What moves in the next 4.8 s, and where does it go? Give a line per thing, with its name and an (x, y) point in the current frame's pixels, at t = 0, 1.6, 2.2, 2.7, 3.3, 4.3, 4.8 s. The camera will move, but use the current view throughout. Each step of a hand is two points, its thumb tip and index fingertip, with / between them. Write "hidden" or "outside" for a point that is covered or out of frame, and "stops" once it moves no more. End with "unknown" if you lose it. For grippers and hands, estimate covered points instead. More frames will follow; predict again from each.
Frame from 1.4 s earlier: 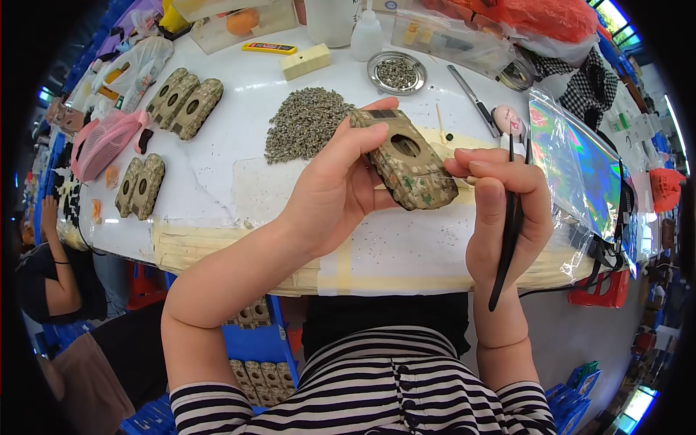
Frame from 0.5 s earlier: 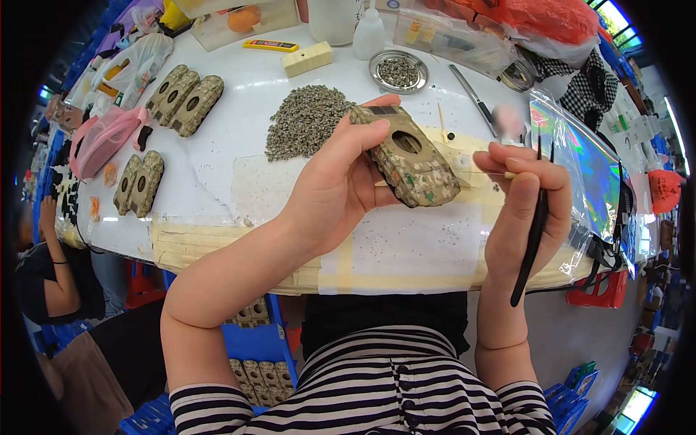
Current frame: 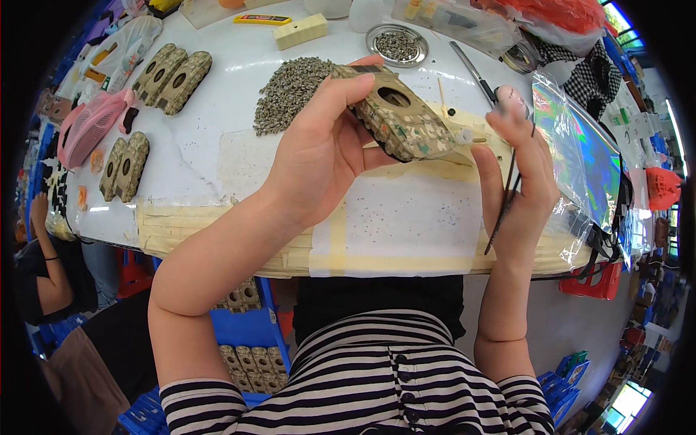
camouflage model tank hull: (398, 114) (403, 115) (405, 114) (400, 119) (403, 130) stops
black tweezers: (508, 190) (462, 257) (467, 258) (569, 216) (545, 186) (538, 180) (576, 196)
left hand: (353, 76)/(389, 67) (365, 72)/(393, 64) (366, 71)/(392, 64) (380, 75)/(393, 73) (391, 81)/(403, 85) stops
right hand: (482, 139)/(502, 132) (421, 250)/(423, 242) (427, 251)/(428, 243) (546, 207)/(534, 188) (493, 169)/(483, 155) (499, 167)/(479, 150) (546, 163)/(537, 148)

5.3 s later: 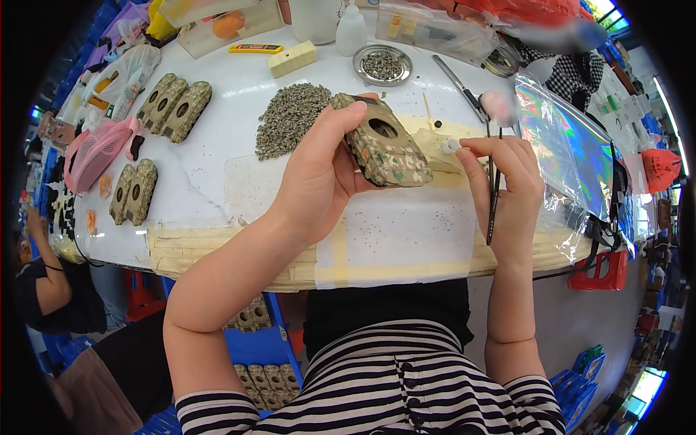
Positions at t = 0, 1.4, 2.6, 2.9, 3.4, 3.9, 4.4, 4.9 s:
black tweezers: (495, 183) (493, 176) (520, 215) stops
left hand: (355, 104)/(380, 104) (351, 113)/(390, 113) (338, 109)/(385, 112) stops
right hand: (467, 153)/(475, 149) (453, 145)/(449, 140) (497, 208)/(493, 203) (493, 207)/(492, 207) (492, 206)/(491, 208) (499, 205)/(496, 205) unknown

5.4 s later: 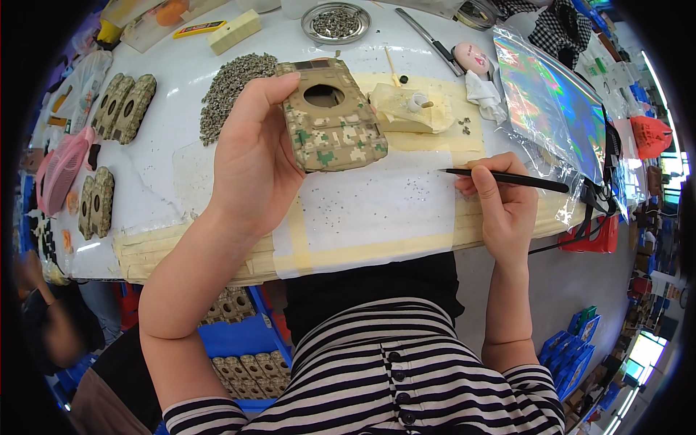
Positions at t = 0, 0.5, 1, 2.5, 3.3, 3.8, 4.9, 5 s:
camouflage model tank hull: (332, 115) (332, 115) hidden (333, 116) (334, 118) (337, 130) (348, 159) (348, 158)
black tweezers: (506, 177) (501, 181) hidden (504, 181) (509, 184) (530, 181) (499, 154) (499, 154)

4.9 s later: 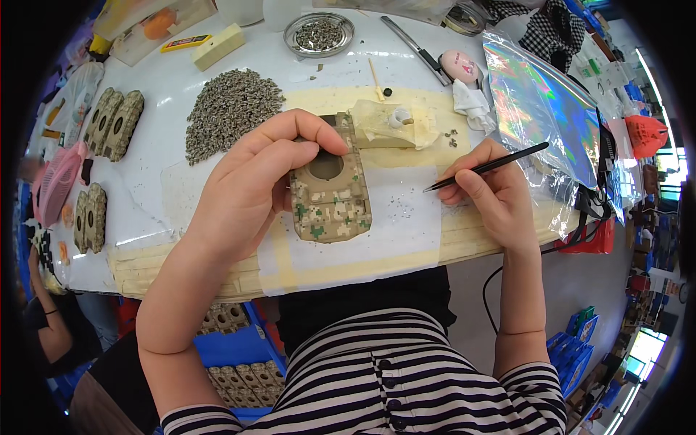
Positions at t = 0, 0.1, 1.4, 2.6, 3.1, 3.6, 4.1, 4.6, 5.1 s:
camouflage model tank hull: (328, 179) (328, 178) (318, 167) (320, 167) (321, 168) (318, 165) (318, 166) (320, 166) (325, 162)
black tweezers: (487, 166) (487, 167) (488, 167) (493, 174) (500, 190) (508, 225) (509, 216) (513, 215) (487, 170)
left hand: (305, 144)/(330, 147) (303, 142)/(328, 145) (293, 133)/(317, 134) (296, 133)/(320, 133) (294, 134)/(322, 133) (290, 129)/(317, 129) (290, 129)/(316, 127) (290, 130)/(318, 131) (310, 149)/(330, 126)
right hand: (460, 170)/(459, 172) (460, 170)/(460, 172) (461, 169)/(461, 173) (467, 172)/(465, 175) (469, 187)/(470, 188) (471, 218)/(480, 213) (475, 208)/(479, 203) (481, 207)/(483, 201) (411, 181)/(424, 155)

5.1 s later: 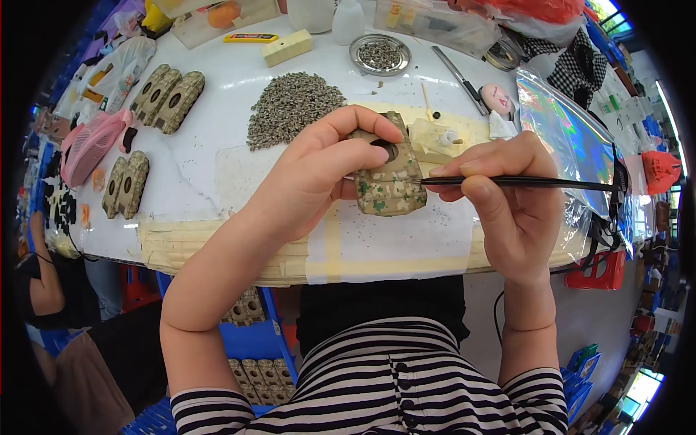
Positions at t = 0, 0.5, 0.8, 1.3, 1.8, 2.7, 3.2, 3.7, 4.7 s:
black tweezers: (520, 182) (496, 172) (494, 172) (492, 172) (492, 169) (517, 184) (490, 159) (487, 160) (548, 166)
right hand: (466, 184)/(474, 168) (430, 179)/(439, 170) (426, 182)/(436, 170) (431, 187)/(443, 166) (432, 182)/(441, 162) (461, 191)/(472, 167) (453, 162)/(455, 149) (446, 164)/(448, 151) (520, 147)/(511, 135)

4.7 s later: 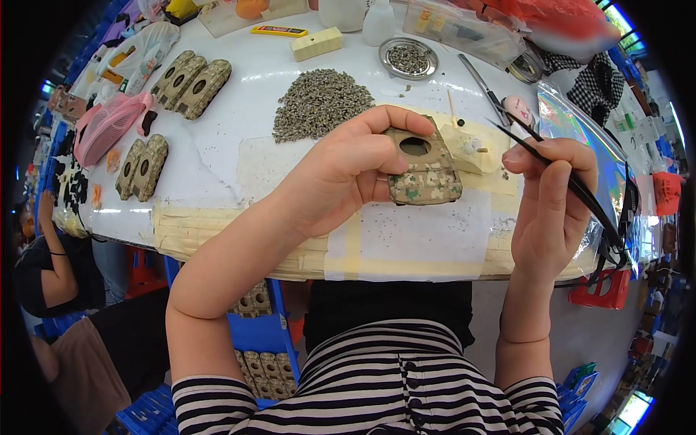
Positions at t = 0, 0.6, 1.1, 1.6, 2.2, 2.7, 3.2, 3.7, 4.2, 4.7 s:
camouflage model tank hull: (420, 159) (414, 150) (417, 154) (418, 156) (415, 152) (412, 157) (409, 155) (410, 161) (414, 188) (414, 188)
black tweezers: (568, 179) (528, 188) (515, 173) (513, 173) (518, 186) (522, 242) (525, 227) (529, 227) (502, 256) (497, 259)
left hand: (399, 159)/(428, 131) (391, 145)/(419, 121) (395, 148)/(423, 123) (395, 153)/(424, 127) (392, 145)/(420, 121) (392, 146)/(417, 124) (389, 140)/(414, 119) (408, 138)/(416, 144) (432, 187)/(437, 186) (430, 181)/(439, 185)
right hand: (544, 160)/(536, 147) (500, 151)/(510, 145) (477, 149)/(472, 142) (476, 148)/(472, 144) (493, 146)/(502, 141) (495, 234)/(501, 218) (499, 221)/(501, 217) (504, 221)/(508, 216) (451, 229)/(481, 212) (445, 233)/(473, 216)

